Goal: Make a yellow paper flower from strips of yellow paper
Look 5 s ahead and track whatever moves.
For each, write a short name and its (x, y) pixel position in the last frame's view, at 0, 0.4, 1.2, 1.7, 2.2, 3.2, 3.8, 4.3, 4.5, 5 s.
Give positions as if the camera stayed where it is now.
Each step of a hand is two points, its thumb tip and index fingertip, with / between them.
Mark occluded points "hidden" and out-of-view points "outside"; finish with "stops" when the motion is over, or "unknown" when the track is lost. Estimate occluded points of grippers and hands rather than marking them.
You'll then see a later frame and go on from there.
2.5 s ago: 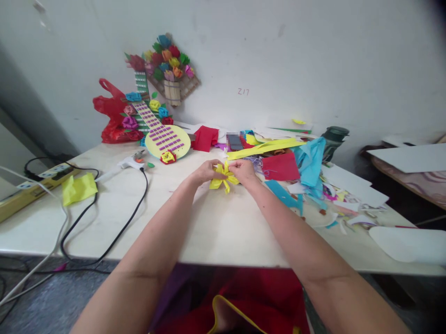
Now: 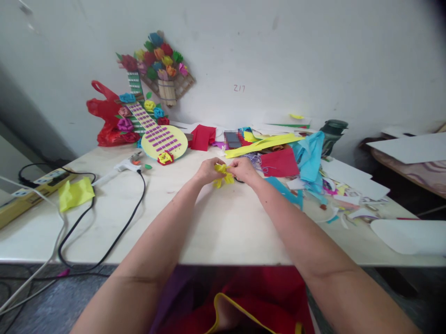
left hand: (225, 175)/(224, 166) (226, 171)/(224, 163) (223, 166)/(218, 171) (219, 167)/(216, 170) (217, 164)/(214, 168) (222, 173)/(219, 171) (221, 172)/(219, 170) (223, 173)/(220, 172) stops
right hand: (226, 169)/(229, 172) (227, 169)/(227, 169) (225, 172)/(221, 174) (228, 171)/(220, 174) (229, 170)/(221, 173) (225, 168)/(224, 167) (225, 167)/(224, 166) (227, 171)/(227, 172) (229, 173)/(231, 175) (231, 174)/(230, 174)

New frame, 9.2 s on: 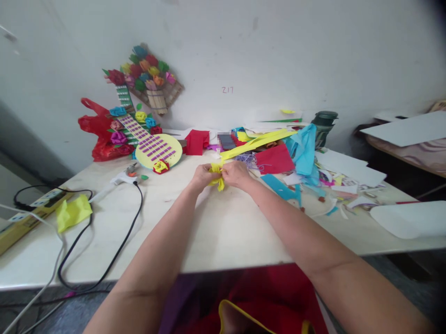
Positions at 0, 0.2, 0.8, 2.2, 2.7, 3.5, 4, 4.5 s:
left hand: (222, 176)/(220, 172) (221, 177)/(220, 173) (217, 168)/(214, 164) (223, 174)/(217, 158) stops
right hand: (224, 171)/(224, 173) (225, 171)/(224, 173) (228, 160)/(229, 162) (228, 164)/(224, 159) (225, 165)/(225, 163) (228, 165)/(227, 162) (227, 165)/(226, 166) (226, 164)/(224, 166)

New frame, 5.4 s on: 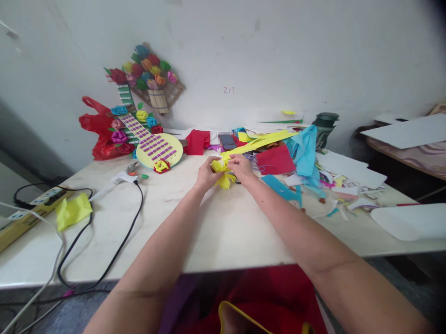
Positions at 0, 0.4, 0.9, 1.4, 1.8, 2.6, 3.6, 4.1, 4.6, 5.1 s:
yellow paper flower: (223, 172) (220, 172) (223, 174) (223, 175) (222, 175) (222, 175) (215, 180) (215, 181) (218, 174) (219, 176)
left hand: (224, 173)/(220, 161) (222, 172)/(218, 161) (223, 175)/(222, 165) (224, 177)/(224, 167) (224, 175)/(222, 168) (224, 175)/(220, 162) (215, 173)/(213, 173) (213, 172)/(211, 171) (223, 172)/(220, 164) (221, 176)/(220, 169)
right hand: (229, 165)/(228, 166) (226, 168)/(225, 167) (225, 168)/(227, 170) (228, 171)/(226, 172) (225, 170)/(227, 173) (227, 172)/(225, 174) (220, 175)/(215, 178) (221, 176)/(215, 180) (224, 169)/(222, 168) (223, 172)/(222, 173)

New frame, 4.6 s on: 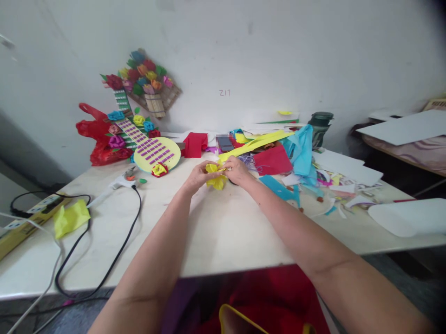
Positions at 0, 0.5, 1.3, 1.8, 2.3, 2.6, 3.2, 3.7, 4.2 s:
left hand: (220, 174)/(218, 166) (219, 178)/(218, 171) (219, 178)/(217, 173) stops
right hand: (222, 171)/(219, 170) (221, 174)/(220, 175) (222, 174)/(226, 177) (222, 174)/(219, 176) (223, 174)/(223, 176) (223, 173)/(223, 175) (220, 173)/(218, 174) (222, 173)/(223, 175) (223, 174)/(221, 176)

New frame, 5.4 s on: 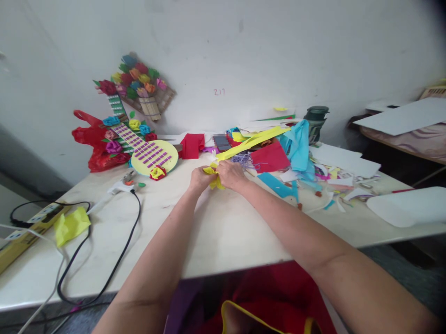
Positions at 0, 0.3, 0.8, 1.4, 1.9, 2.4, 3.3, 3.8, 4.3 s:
left hand: (216, 176)/(215, 173) (216, 174)/(215, 171) (216, 176)/(215, 171) (215, 171)/(215, 166) (216, 178)/(216, 172) (216, 178)/(213, 172) (209, 179)/(206, 174) (200, 177)/(204, 174) (199, 179)/(202, 177)
right hand: (219, 172)/(217, 173) (221, 170)/(219, 170) (220, 172)/(217, 174) (219, 171)/(217, 171) (220, 173)/(217, 174) (218, 172)/(219, 174) (220, 160)/(219, 165) (214, 179)/(214, 173) (216, 179)/(215, 170)

